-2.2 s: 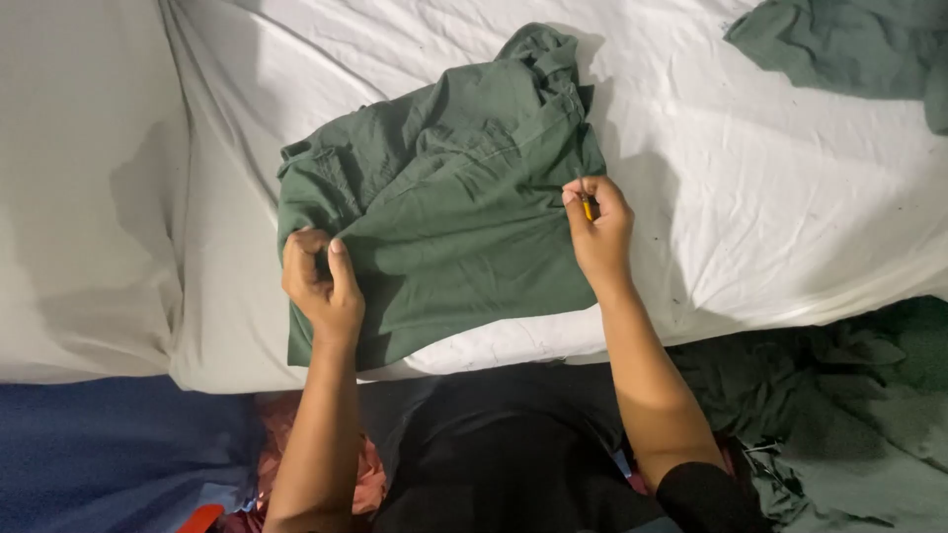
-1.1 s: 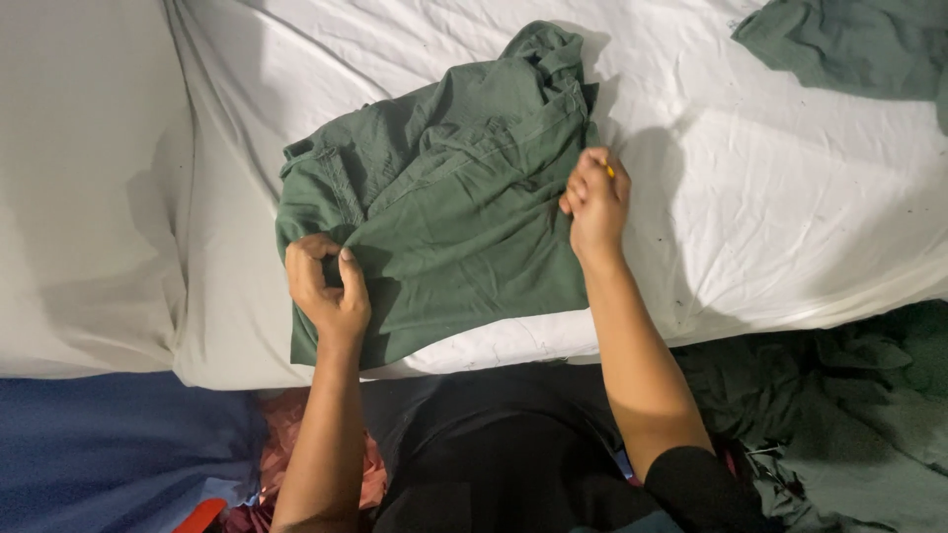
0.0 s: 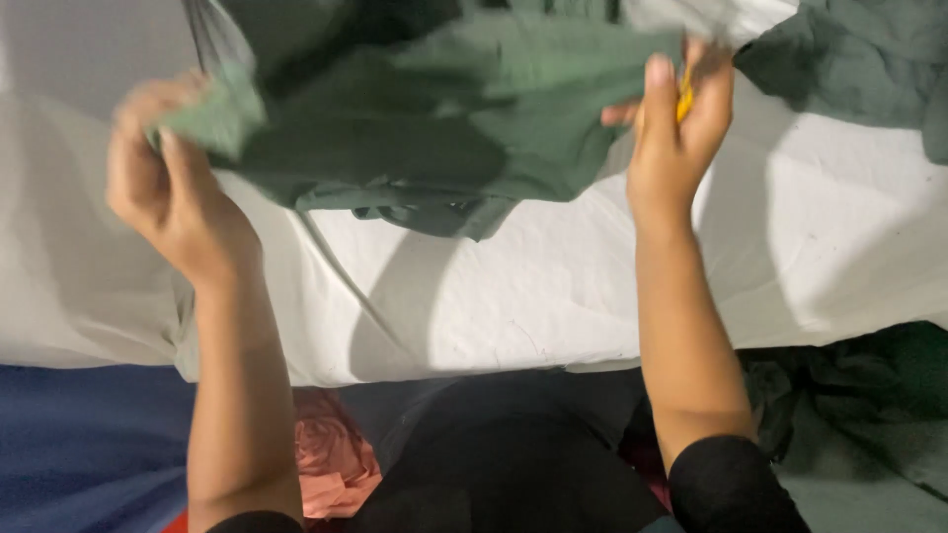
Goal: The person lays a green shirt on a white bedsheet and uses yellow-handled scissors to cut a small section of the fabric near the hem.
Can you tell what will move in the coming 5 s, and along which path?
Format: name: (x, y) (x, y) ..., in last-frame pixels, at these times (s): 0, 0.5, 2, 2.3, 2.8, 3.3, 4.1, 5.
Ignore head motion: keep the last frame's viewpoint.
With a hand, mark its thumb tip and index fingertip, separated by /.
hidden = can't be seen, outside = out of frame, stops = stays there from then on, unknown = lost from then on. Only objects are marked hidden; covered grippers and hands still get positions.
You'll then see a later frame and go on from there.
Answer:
green shirt: (422, 111) (430, 189) (423, 202) (429, 200) (433, 213) (445, 218) (461, 181) (440, 219)
yellow-handled scissors: (684, 98) (601, 223) (492, 279) (546, 337) (593, 233) (645, 266) (724, 229) (647, 264)
left hand: (168, 122)/(195, 105) (317, 255)/(309, 236) (401, 280)/(408, 253) (451, 305)/(446, 279) (386, 292)/(379, 284) (286, 277)/(273, 268) (262, 320)/(244, 276) (307, 270)/(301, 245)
right hand: (660, 65)/(678, 42) (570, 213)/(575, 215) (467, 261)/(467, 266) (515, 338)/(513, 343) (571, 214)/(587, 206) (641, 245)/(640, 252) (702, 224)/(712, 206) (618, 241)/(620, 237)

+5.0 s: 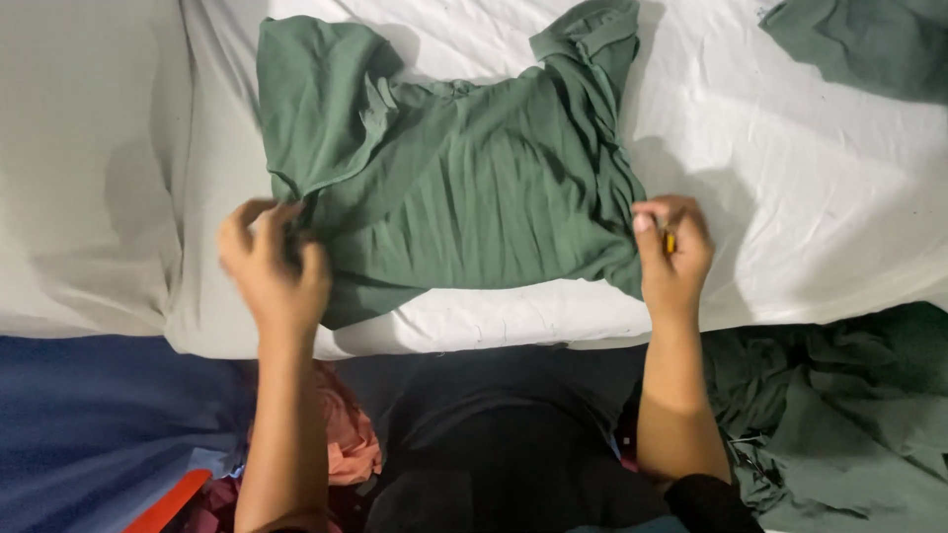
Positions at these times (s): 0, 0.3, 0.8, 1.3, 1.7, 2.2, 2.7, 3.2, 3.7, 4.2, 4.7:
green shirt: (452, 185) (449, 179) (438, 191) (444, 185) (458, 183) (458, 186) (463, 177) (467, 187) (466, 182) (476, 169) (462, 192)
yellow-handled scissors: (668, 238) (586, 194) (635, 232) (609, 220) (544, 239) (523, 219) (496, 196) (525, 180) (533, 247) (455, 213) (605, 210)
left hand: (306, 238)/(300, 211) (343, 171)/(327, 151) (209, 182)/(244, 206) (284, 182)/(272, 180) (322, 214)/(349, 192) (316, 227)/(347, 194) (352, 261)/(363, 234) (344, 273)/(277, 222) (383, 241)/(390, 219) (421, 240)/(410, 183) (271, 229)/(279, 222)
right hand: (639, 214)/(641, 209) (562, 194)/(589, 157) (613, 219)/(609, 215) (584, 201)/(600, 196) (514, 213)/(511, 206) (495, 222)/(502, 251) (457, 190)/(465, 176) (496, 176)/(498, 185) (499, 264)/(522, 278) (434, 205)/(440, 207) (570, 194)/(606, 170)

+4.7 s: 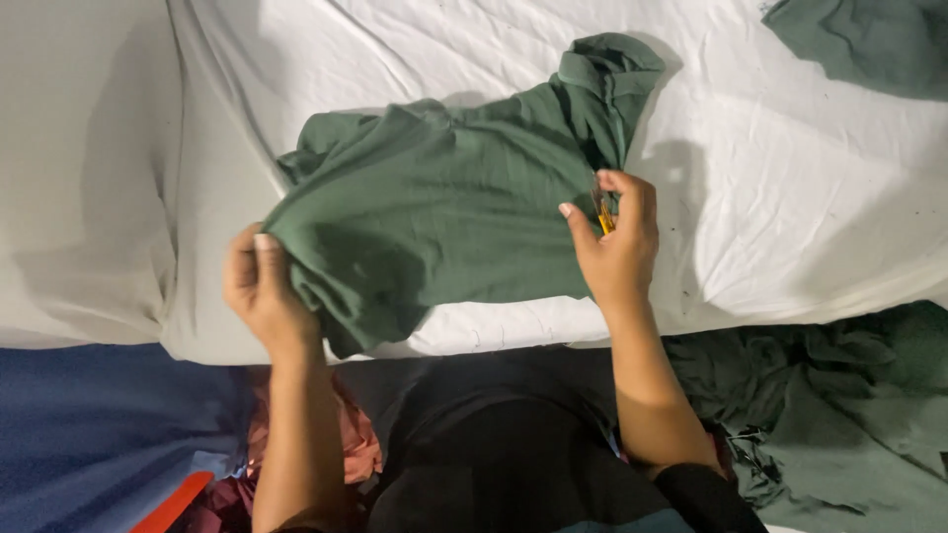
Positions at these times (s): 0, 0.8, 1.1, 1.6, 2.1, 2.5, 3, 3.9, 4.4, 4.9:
green shirt: (459, 200) (473, 200) (449, 119) (465, 141) (457, 151) stops
yellow-handled scissors: (604, 216) (575, 177) (675, 73) (679, 181) (635, 214) (617, 225) (592, 238) (563, 261) (513, 263) (558, 247)
left hand: (265, 238)/(273, 231) (399, 239)/(365, 165) (291, 101)/(255, 78) (340, 218)/(299, 171) (295, 245)/(281, 229) (383, 248)/(401, 219) (448, 236)/(456, 233) (449, 242)/(460, 244) (443, 243)/(437, 229) (451, 239)/(455, 237)
right hand: (568, 200)/(606, 176) (544, 193)/(577, 153) (638, 58)/(648, 48) (657, 149)/(676, 141) (610, 207)/(621, 198) (592, 214)/(596, 215) (578, 208)/(573, 195) (531, 256)/(534, 256) (497, 245)/(494, 253) (528, 230)/(526, 252)

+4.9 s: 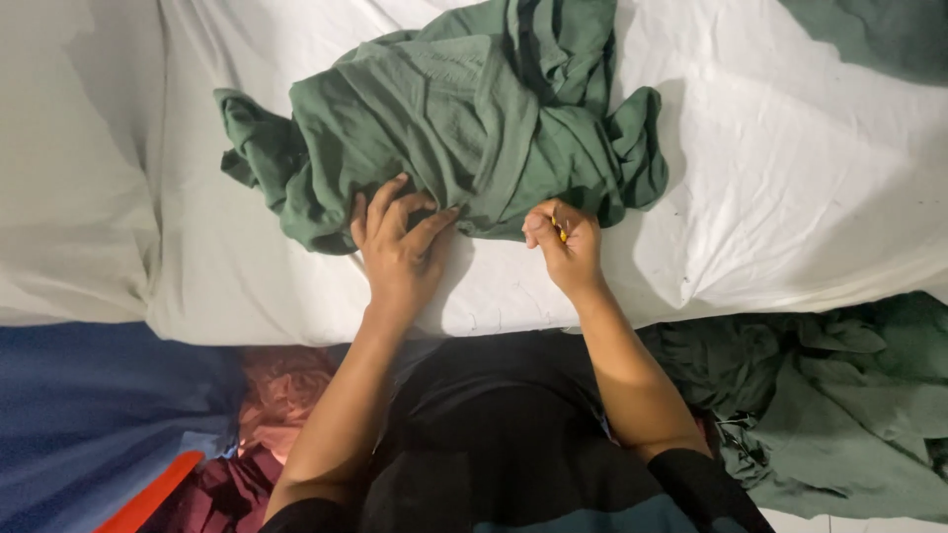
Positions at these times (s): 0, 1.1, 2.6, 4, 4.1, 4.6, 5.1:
green shirt: (452, 126) (466, 131) (449, 132) (446, 197) (447, 197) (461, 95) (417, 151)
yellow-handled scissors: (560, 230) (656, 197) (628, 211) (660, 200) (639, 202) (772, 172) (654, 182)
left hand: (450, 220)/(453, 218) (383, 223)/(392, 205) (422, 216)/(425, 209) (413, 249)/(367, 165) (452, 311)/(444, 194) (288, 115)/(239, 85) (329, 181)/(247, 118)
right hand: (529, 212)/(526, 234) (640, 178)/(648, 180) (600, 197)/(615, 198) (640, 185)/(658, 149) (592, 211)/(635, 146) (699, 143)/(745, 146) (601, 175)/(624, 141)

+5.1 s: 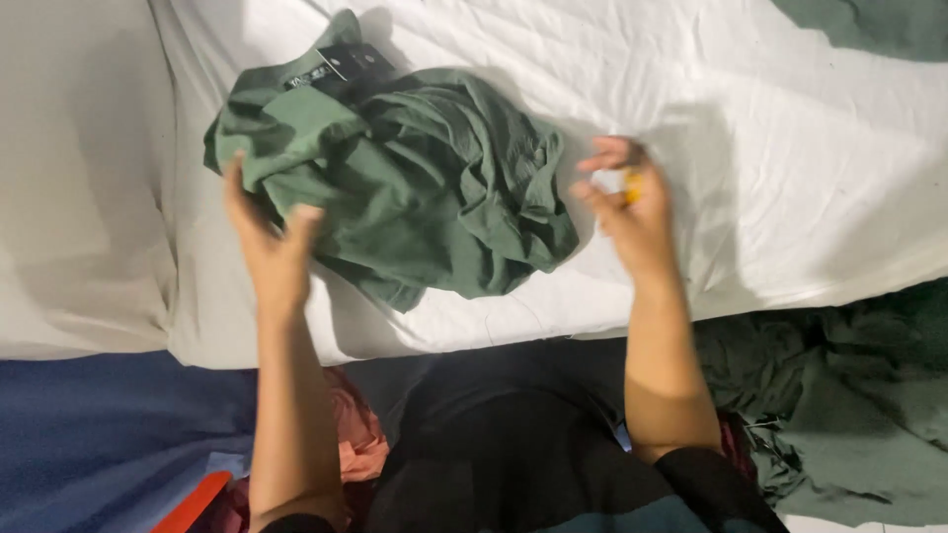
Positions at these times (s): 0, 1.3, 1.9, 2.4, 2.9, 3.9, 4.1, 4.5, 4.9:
green shirt: (397, 175) (397, 181) (403, 186) (394, 192) (395, 191) (380, 187) (385, 182) (377, 190) (387, 194)
yellow-handled scissors: (631, 187) (619, 200) (634, 239) (504, 261) (497, 280) (587, 214) (618, 198) (591, 228) (616, 212)
left hand: (312, 209)/(237, 157) (411, 231)/(424, 191) (430, 267)/(426, 252) (407, 279)/(404, 276) (439, 358)/(420, 359) (482, 258)/(508, 209) (491, 257)/(504, 249) (488, 285)/(494, 274) (498, 293)/(472, 312)
right hand: (578, 184)/(599, 149) (590, 207)/(589, 192) (615, 210)/(616, 201) (482, 254)/(476, 245) (479, 261)/(472, 244) (561, 209)/(565, 199) (593, 201)/(590, 201) (543, 230)/(568, 199) (598, 199)/(606, 189)

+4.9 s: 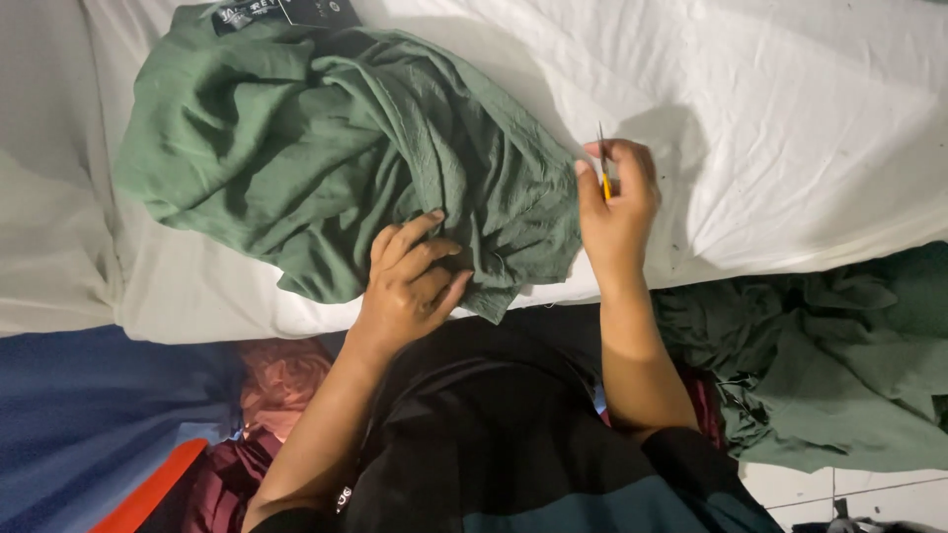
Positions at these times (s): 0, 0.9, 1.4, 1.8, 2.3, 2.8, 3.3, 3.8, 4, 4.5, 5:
green shirt: (344, 155) (352, 159) (343, 162) (342, 165) (339, 166) (334, 159) (314, 150) (307, 150) (307, 142) (300, 156) (303, 143)
yellow-handled scissors: (604, 176) (611, 218) (641, 226) (581, 194) (622, 199) (553, 266) (541, 266) (490, 256) (507, 241) (534, 255) (526, 273)
left hand: (474, 269)/(445, 287) (501, 253)/(500, 189) (477, 278)/(472, 186) (480, 283)/(484, 207) (469, 268)/(462, 180) (448, 272)/(445, 223) (415, 204)/(382, 196) (386, 195)/(381, 190) (354, 204)/(392, 205) (428, 262)/(411, 197) (415, 219)/(420, 197)
right hand: (585, 161)/(594, 150) (573, 196)/(575, 194) (603, 237)/(606, 247) (543, 190)/(555, 183) (588, 210)/(587, 200) (509, 266)/(510, 255) (511, 255)/(517, 278) (460, 270)/(479, 234) (473, 231)/(481, 224) (498, 255)/(502, 250) (493, 275)/(504, 291)

